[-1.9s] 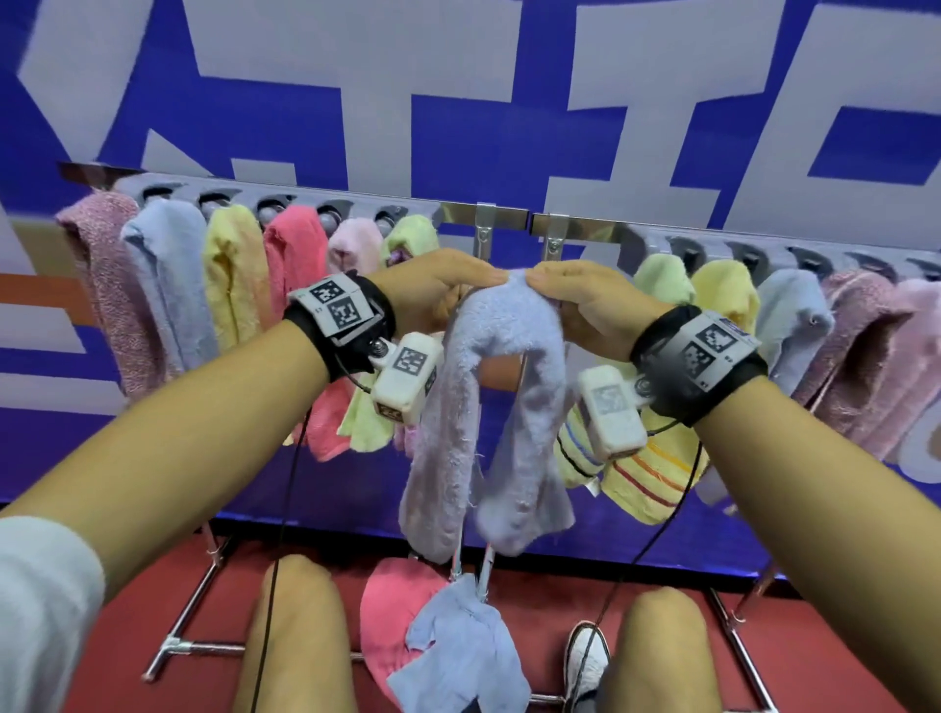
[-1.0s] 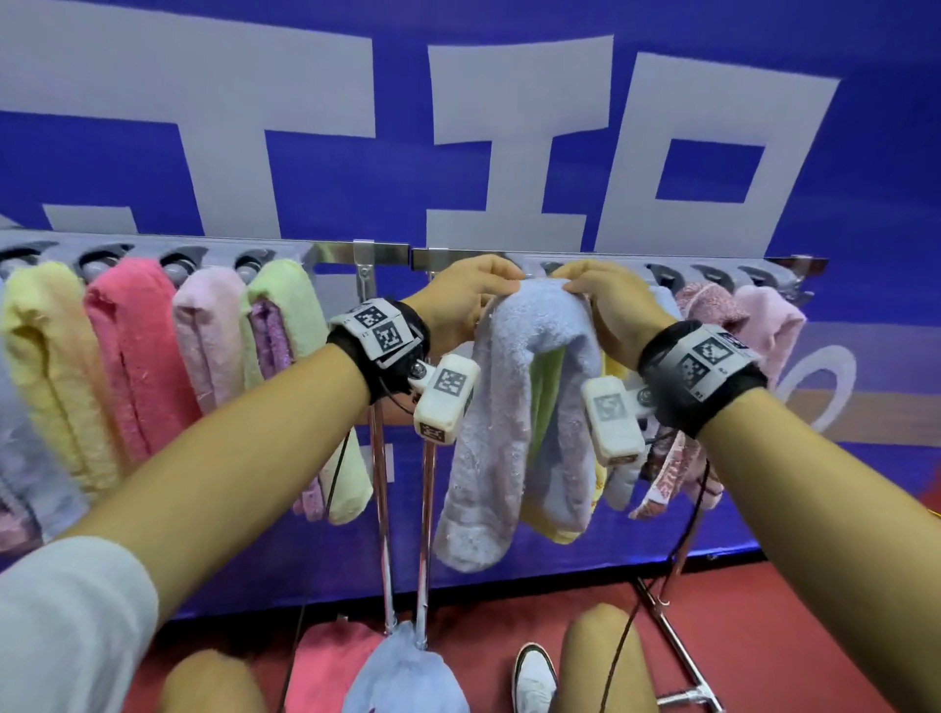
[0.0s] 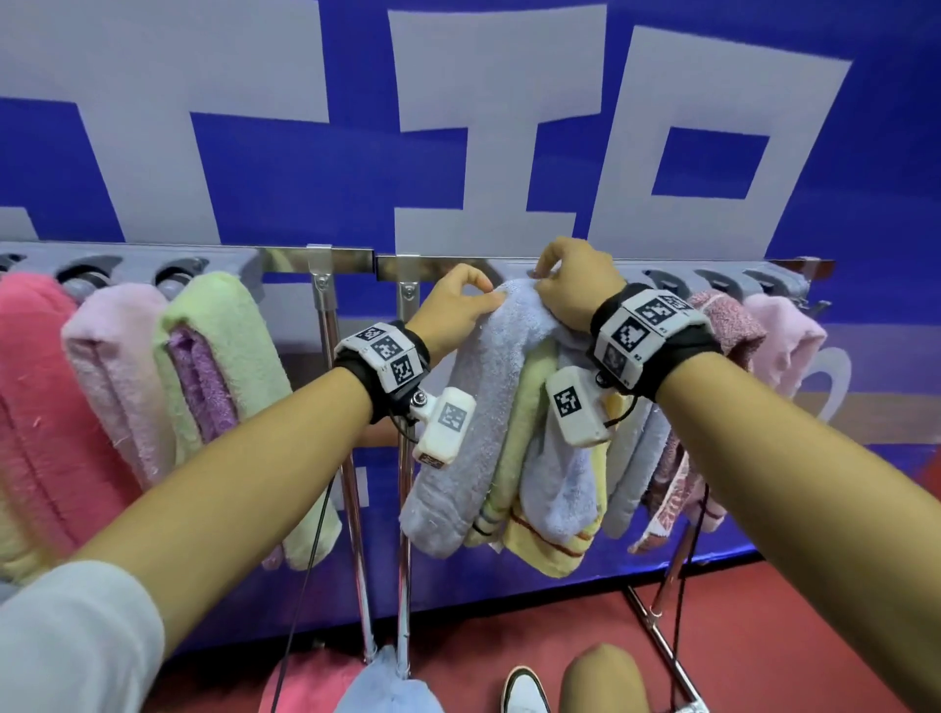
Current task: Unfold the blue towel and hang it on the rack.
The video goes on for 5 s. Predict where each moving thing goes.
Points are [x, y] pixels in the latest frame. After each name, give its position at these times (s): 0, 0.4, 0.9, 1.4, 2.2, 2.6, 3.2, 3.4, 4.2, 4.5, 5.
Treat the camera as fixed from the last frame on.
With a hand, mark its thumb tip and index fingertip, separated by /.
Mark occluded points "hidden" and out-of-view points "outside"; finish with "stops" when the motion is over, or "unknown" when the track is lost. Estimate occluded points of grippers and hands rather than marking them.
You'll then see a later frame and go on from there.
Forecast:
light blue towel: [493, 375] [505, 378] [526, 375] [505, 371] [510, 381] [502, 397] stops
light blue towel: [387, 688] [387, 688] [387, 688] [387, 688] [387, 688] [387, 688] [387, 688] [387, 688] [387, 688] [387, 688] [297, 689]
left hand: [504, 290]/[493, 292] [530, 279]/[523, 286] [548, 277]/[542, 284] [502, 448]/[461, 370] [495, 517]/[478, 417] [419, 599]/[416, 524] [281, 653]/[287, 567] [292, 662]/[292, 586] [319, 655]/[313, 645] [319, 671]/[314, 660] outside
right hand: [546, 277]/[540, 273] [542, 357]/[553, 360] [544, 446]/[543, 439] [455, 510]/[450, 513] [489, 536]/[491, 532] [441, 605]/[438, 592] [356, 613]/[352, 570] [342, 629]/[341, 592] [372, 706]/[371, 702] outside outside

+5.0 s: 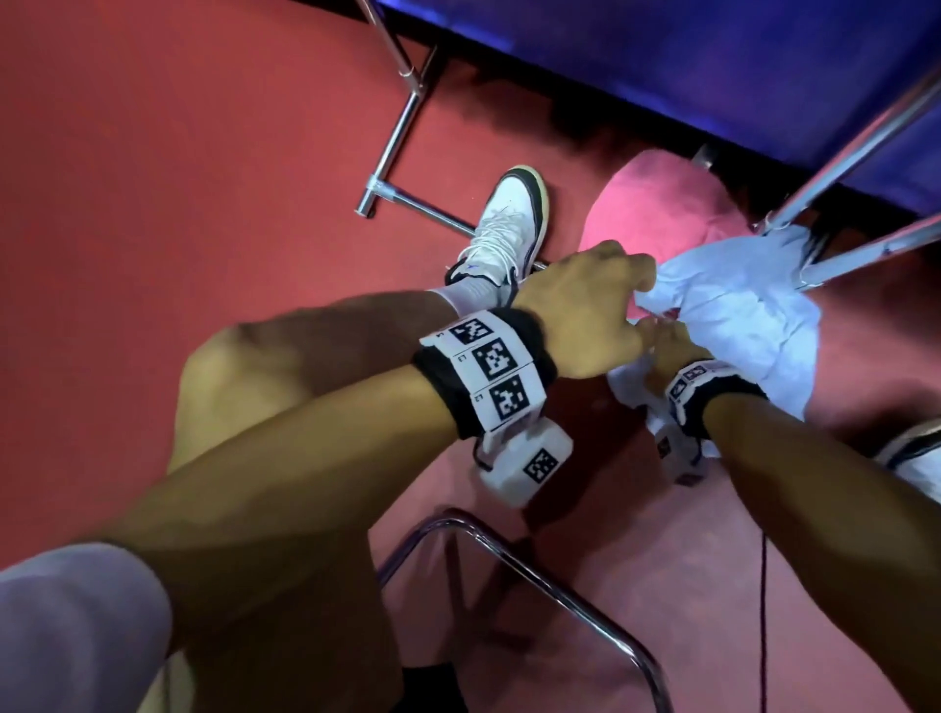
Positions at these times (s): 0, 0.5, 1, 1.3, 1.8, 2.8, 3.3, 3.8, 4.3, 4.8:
light blue towel: [731, 323] [723, 324] [720, 323] [687, 326] [676, 488] hidden hidden [840, 607] [802, 532] [777, 552]
left hand: [653, 325]/[641, 293] [628, 306]/[636, 271] [595, 305]/[601, 263] [612, 336]/[629, 249] [731, 430]/[686, 399] unknown
right hand: [642, 365]/[653, 315] [670, 380]/[673, 354] [651, 365]/[647, 363] [652, 360]/[643, 353] outside unknown

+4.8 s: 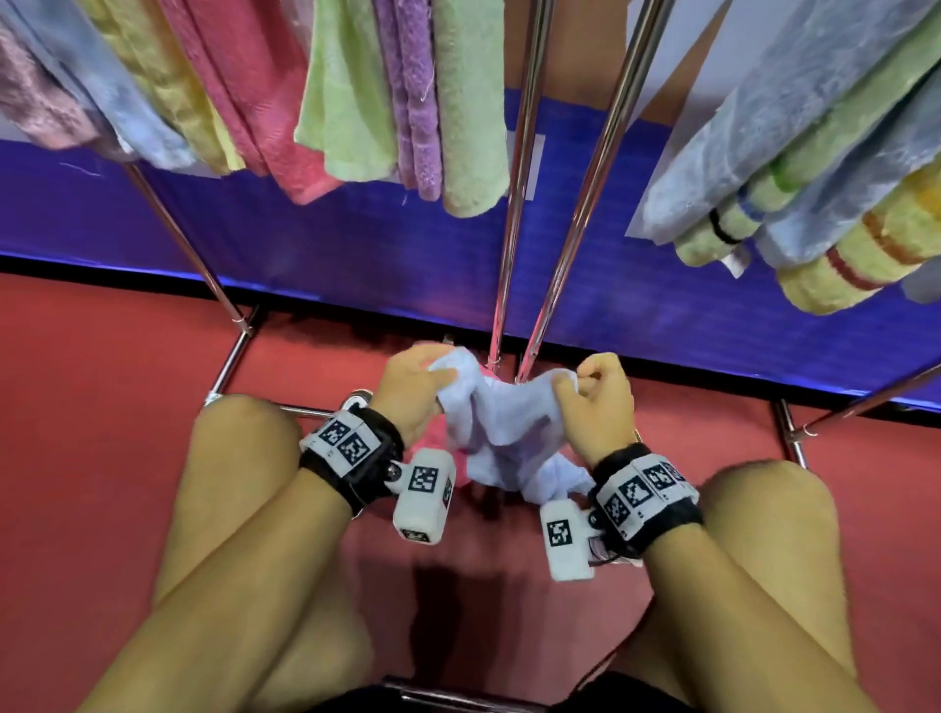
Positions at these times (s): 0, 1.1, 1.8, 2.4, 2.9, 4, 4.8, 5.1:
light blue towel: [507, 426] [497, 438] [504, 445] [508, 452] [505, 440] [509, 402] [507, 417] [509, 422]
left hand: [456, 377]/[461, 358] [505, 378]/[513, 373] [505, 384]/[513, 380] [518, 403]/[524, 391] [493, 376]/[501, 375] [437, 318]/[453, 318] [466, 341]/[465, 351] [505, 358]/[502, 358]
right hand: [559, 375]/[578, 379] [520, 387]/[511, 392] [508, 386]/[516, 400] [511, 397]/[537, 416] [510, 405]/[522, 406] [570, 360]/[592, 321] [581, 364]/[576, 357] [534, 383]/[513, 372]

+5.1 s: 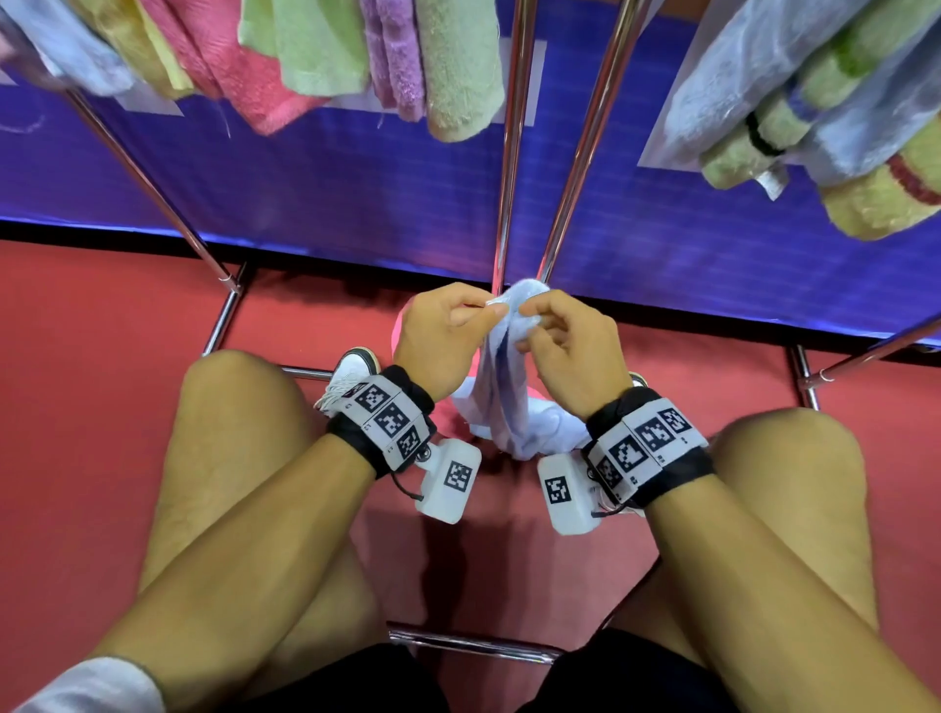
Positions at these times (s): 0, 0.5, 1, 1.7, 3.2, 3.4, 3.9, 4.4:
light blue towel: [510, 375] [508, 390] [505, 390] [509, 383] [733, 174] hidden hidden hidden
left hand: [505, 305]/[502, 304] [507, 320]/[519, 310] [503, 323]/[515, 306] [510, 339]/[511, 317] unknown
right hand: [538, 331]/[515, 319] [520, 325]/[522, 317] [524, 321]/[519, 322] [559, 342]/[558, 262] unknown

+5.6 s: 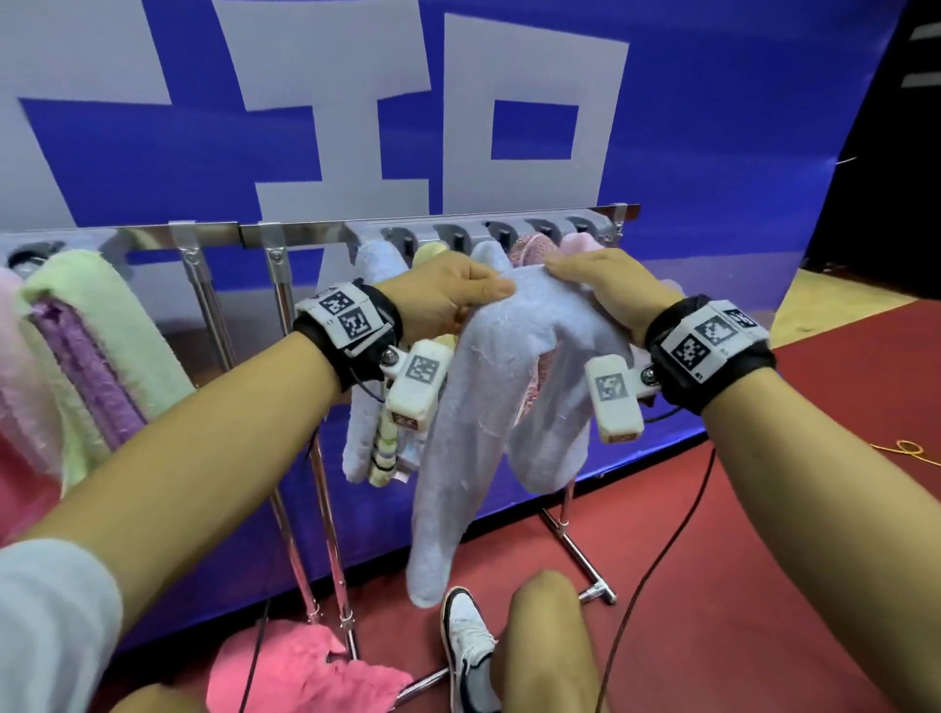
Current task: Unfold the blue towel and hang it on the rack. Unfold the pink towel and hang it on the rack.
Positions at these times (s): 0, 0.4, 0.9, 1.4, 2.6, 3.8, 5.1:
light blue towel: [500, 368] [558, 375] [643, 346] [704, 304] [634, 283] [620, 257] hidden
left hand: [516, 290]/[480, 304] [574, 283]/[558, 319] [638, 268]/[656, 278] [658, 245]/[673, 227] [619, 229]/[620, 227] [365, 293]/[364, 272] [253, 594]/[252, 580]
right hand: [541, 261]/[545, 277] [563, 303]/[573, 310] [656, 274]/[648, 279] [702, 241]/[711, 243] [630, 226]/[635, 238] [374, 297]/[372, 261] [306, 608]/[314, 598]

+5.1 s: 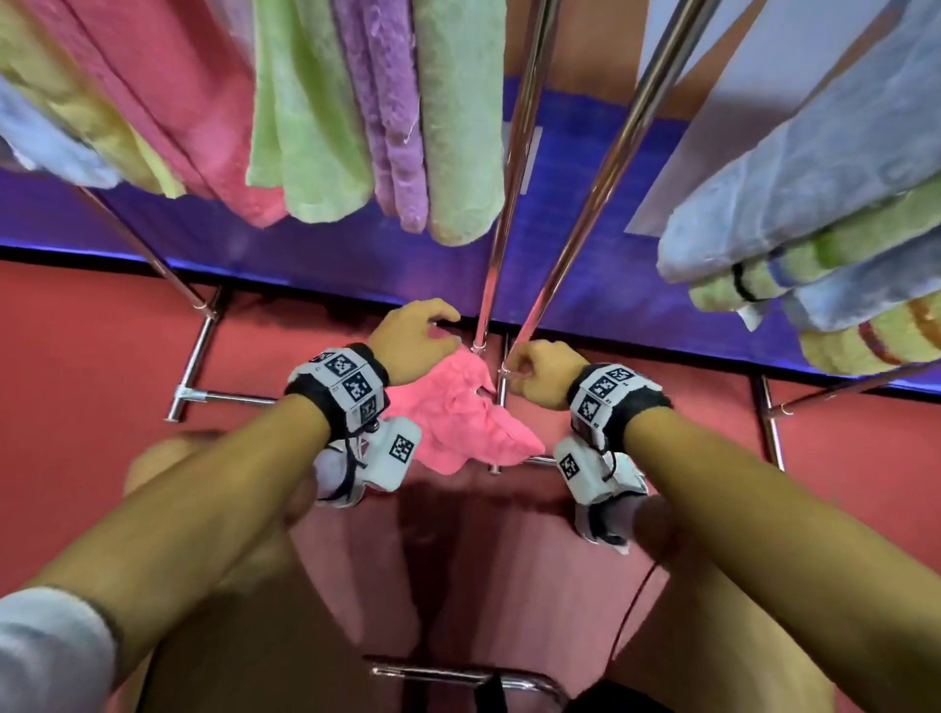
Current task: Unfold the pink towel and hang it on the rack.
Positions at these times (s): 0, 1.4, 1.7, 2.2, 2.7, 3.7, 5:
pink towel: [456, 415] [450, 390] [488, 398] [561, 442] [517, 494] [494, 478] [494, 488]
left hand: [456, 347]/[458, 327] [444, 380]/[435, 368] [476, 384]/[463, 374] [534, 431]/[525, 419] [439, 364]/[438, 366] [485, 419]/[487, 415] [500, 434]/[490, 436]
right hand: [503, 387]/[512, 378] [495, 415]/[498, 414] [509, 374]/[519, 360] [553, 381]/[576, 364] [587, 470]/[606, 446] [537, 406]/[535, 396] [517, 427]/[511, 411]

